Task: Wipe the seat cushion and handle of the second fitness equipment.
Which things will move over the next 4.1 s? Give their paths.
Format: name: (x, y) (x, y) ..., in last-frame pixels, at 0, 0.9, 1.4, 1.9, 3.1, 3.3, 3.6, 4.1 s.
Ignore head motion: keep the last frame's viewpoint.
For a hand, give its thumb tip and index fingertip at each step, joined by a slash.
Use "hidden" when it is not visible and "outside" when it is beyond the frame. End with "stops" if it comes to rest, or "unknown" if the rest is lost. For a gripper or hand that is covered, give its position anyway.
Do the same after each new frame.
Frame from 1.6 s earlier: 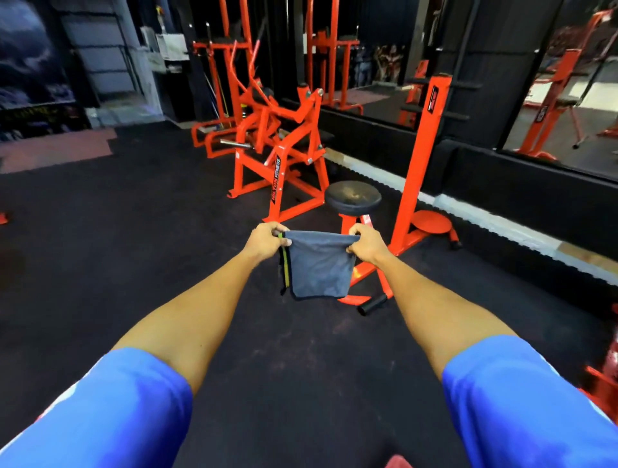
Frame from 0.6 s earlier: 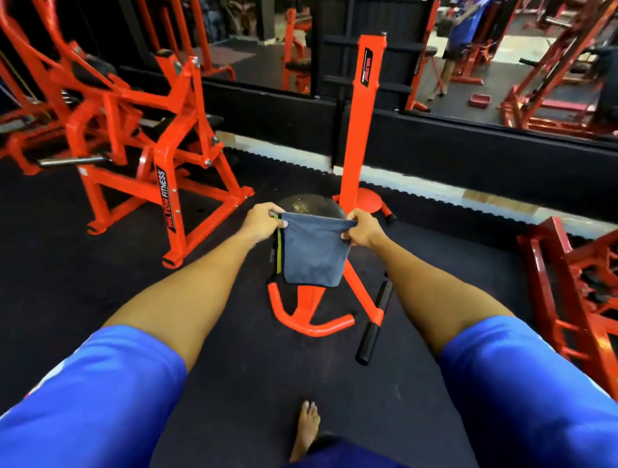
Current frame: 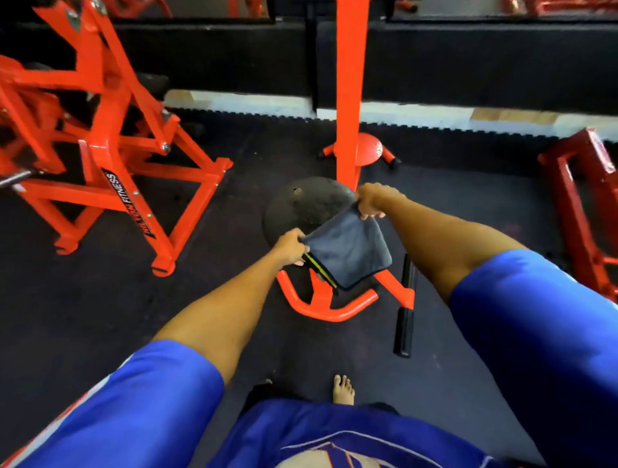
gray cloth with yellow-green stripe: (346, 247) (339, 225) (352, 208) (354, 201) (348, 195) (345, 200) (348, 211) (345, 215)
left hand: (305, 251)/(305, 244) (311, 203)/(315, 192) (308, 204)/(307, 193) (308, 205)/(307, 192) (307, 204)/(306, 192) (306, 204)/(305, 193) (306, 204)/(306, 193) (305, 205)/(302, 197)
right hand: (364, 219)/(365, 212) (309, 216)/(329, 205) (347, 194)/(367, 193) (337, 191)/(344, 186) (324, 185)/(333, 177) (320, 201)/(329, 189) (327, 207)/(338, 191) (323, 211)/(334, 196)

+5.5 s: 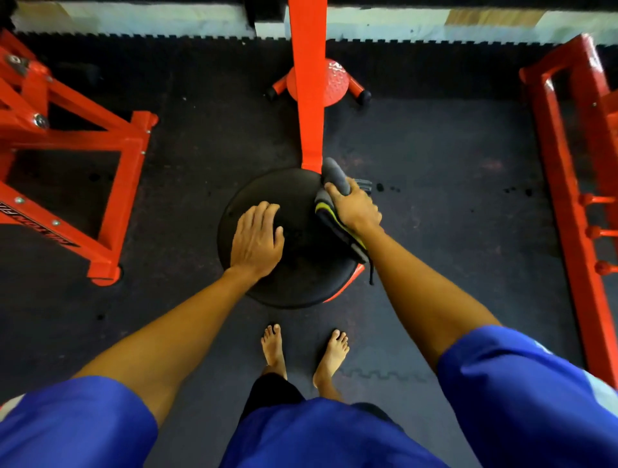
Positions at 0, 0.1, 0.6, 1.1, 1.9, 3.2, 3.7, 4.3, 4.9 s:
gray cloth with yellow-green stripe: (341, 206) (334, 199) (339, 207) (335, 203) (331, 242) (342, 221) (343, 243) (345, 226) (325, 239)
left hand: (277, 230)/(274, 209) (279, 232)/(285, 213) (282, 236)/(287, 210) (286, 240)/(283, 212) (275, 238)/(270, 216) (285, 224)/(288, 200) (285, 224)/(285, 201) (285, 233)/(273, 215) (272, 224)/(269, 209)
right hand: (324, 190)/(340, 177) (319, 201)/(339, 185) (328, 188)/(342, 182) (322, 194)/(344, 180) (300, 261)/(298, 229) (319, 210)/(335, 188) (332, 235)/(370, 226) (325, 224)/(355, 206) (292, 238)/(307, 210)

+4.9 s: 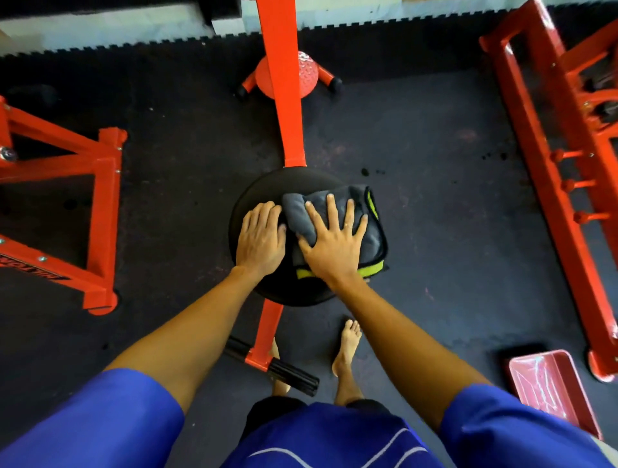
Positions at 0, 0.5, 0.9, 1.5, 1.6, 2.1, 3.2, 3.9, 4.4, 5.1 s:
gray cloth with yellow-green stripe: (334, 232) (327, 241) (325, 201) (341, 206) (349, 216) (348, 208) (354, 231) (311, 256) (178, 219) (60, 122)
round black swivel seat with orange footrest arm: (298, 236) (296, 236) (296, 236) (293, 238) (292, 237) (295, 238) (293, 243) (287, 245) (278, 242) hidden
left hand: (280, 226)/(273, 211) (277, 230)/(267, 209) (276, 227)/(272, 205) (278, 229)/(271, 208) (278, 229)/(269, 209) (282, 237)/(266, 221) (288, 258)/(266, 243) (228, 252)/(219, 242) (133, 215)/(149, 214) (52, 97)/(47, 107)
right hand: (302, 236)/(311, 207) (293, 245)/(301, 215) (291, 208)/(302, 182) (312, 201)/(329, 178) (320, 209)/(345, 191) (319, 202)/(343, 180) (336, 224)/(364, 204) (267, 258)/(281, 230) (139, 220)/(161, 196) (79, 81)/(88, 90)

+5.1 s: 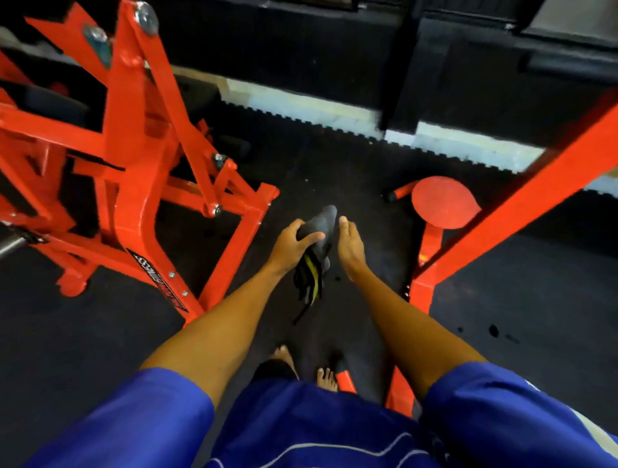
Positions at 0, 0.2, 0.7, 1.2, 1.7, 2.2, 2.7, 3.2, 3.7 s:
gray cloth with yellow-green stripe: (315, 253) (306, 212) (295, 130) (287, 98) (270, 82) (259, 76) (248, 105) (234, 128) (232, 135)
left hand: (322, 233)/(310, 235) (310, 203)/(302, 195) (292, 131)/(294, 118) (274, 97)/(270, 109) (243, 91)/(247, 102) (235, 82)/(241, 92) (231, 111)/(236, 119) (228, 143)/(226, 150) (224, 144)/(221, 156)
right hand: (339, 217)/(335, 219) (326, 198)/(328, 183) (297, 104)/(297, 129) (288, 91)/(290, 97) (268, 76)/(273, 83) (257, 72)/(260, 77) (248, 101)/(252, 105) (232, 126)/(238, 130) (234, 140)/(228, 134)

